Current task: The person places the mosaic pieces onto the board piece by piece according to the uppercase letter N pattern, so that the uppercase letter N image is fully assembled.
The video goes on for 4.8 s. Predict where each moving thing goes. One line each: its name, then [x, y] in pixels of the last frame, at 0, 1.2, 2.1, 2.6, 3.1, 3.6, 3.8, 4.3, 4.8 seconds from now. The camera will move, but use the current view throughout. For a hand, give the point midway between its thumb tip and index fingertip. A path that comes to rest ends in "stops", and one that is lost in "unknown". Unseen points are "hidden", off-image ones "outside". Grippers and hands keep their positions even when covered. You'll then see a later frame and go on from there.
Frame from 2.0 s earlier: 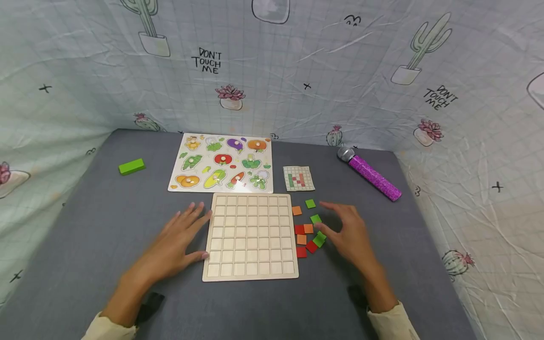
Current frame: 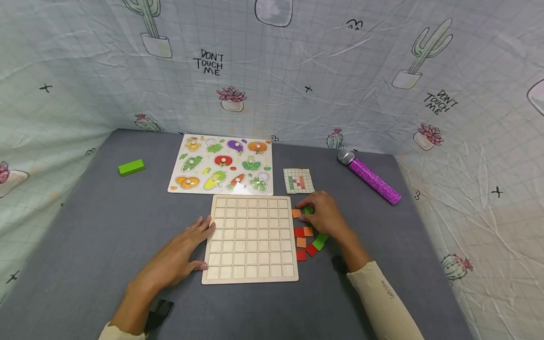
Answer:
orange square mosaic tile: [297, 213] [281, 219] [262, 223] stops
orange square mosaic tile: [308, 231] hidden hidden hidden hidden [308, 232] [308, 232] [308, 232] [295, 229]
right hand: [296, 214] [281, 217] [263, 222] [268, 220] [284, 221] [303, 231] [305, 232] [305, 232] [295, 229]

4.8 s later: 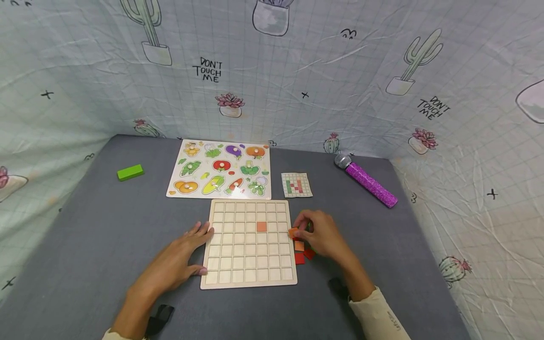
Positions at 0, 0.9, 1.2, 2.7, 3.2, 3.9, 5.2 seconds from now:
orange square mosaic tile: [293, 232] [264, 236] stops
orange square mosaic tile: [299, 246] hidden hidden [300, 246] [300, 248] [289, 246] [262, 249]
right hand: [292, 232] [266, 237] [263, 237] [299, 247] [297, 249] [289, 245] [263, 250]

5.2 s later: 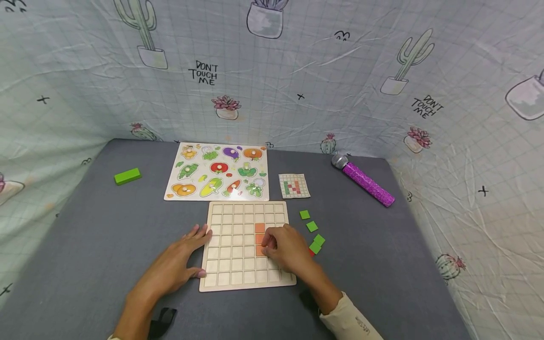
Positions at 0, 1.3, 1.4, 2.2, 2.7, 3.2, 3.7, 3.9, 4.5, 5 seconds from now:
red square mosaic tile: hidden [295, 237] [295, 237] [288, 241] [270, 253] [261, 261] stops
right hand: [261, 251] [292, 236] [291, 238] [287, 241] [271, 253] [263, 259] [263, 263] [268, 260] [292, 256] [295, 262]

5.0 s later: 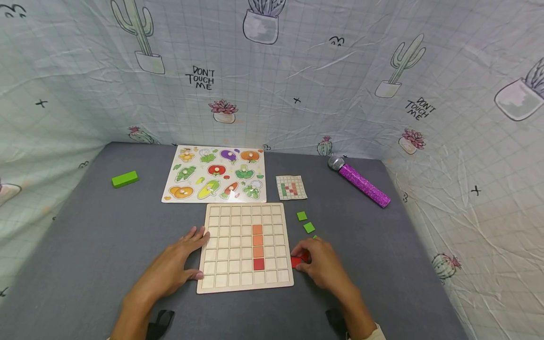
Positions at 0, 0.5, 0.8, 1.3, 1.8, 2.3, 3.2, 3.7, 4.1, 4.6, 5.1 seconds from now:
red square mosaic tile: [296, 262] [297, 262] [292, 254] [268, 254] [251, 255] [246, 253] stops
right hand: [293, 263] [294, 264] [288, 256] [268, 255] [253, 255] [247, 251] [260, 252] [288, 252] [305, 255] [304, 259] [300, 263]

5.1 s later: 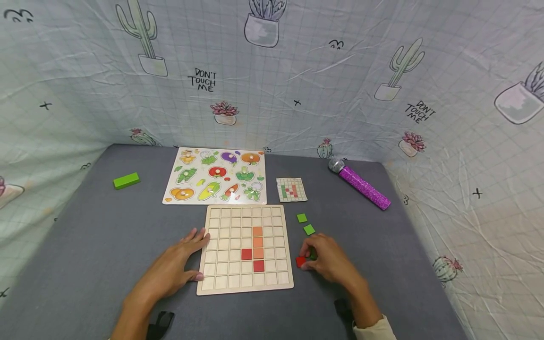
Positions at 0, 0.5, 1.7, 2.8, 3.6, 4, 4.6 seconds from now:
red square mosaic tile: [301, 261] [297, 259] [256, 245] [235, 243] stops
right hand: [300, 265] [296, 260] [257, 246] [236, 241] [239, 239] [259, 226] [295, 216]

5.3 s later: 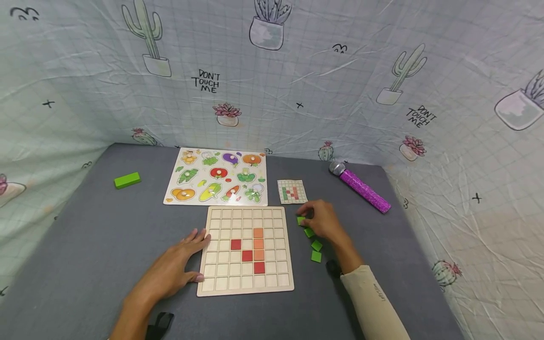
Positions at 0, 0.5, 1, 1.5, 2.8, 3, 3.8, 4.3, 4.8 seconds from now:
green square mosaic tile: [301, 220] [295, 223] [279, 226] [254, 232] [225, 233] stops
right hand: [297, 219] [291, 222] [277, 224] [254, 232] [225, 232] [225, 232] [230, 231] [249, 228] [277, 231]

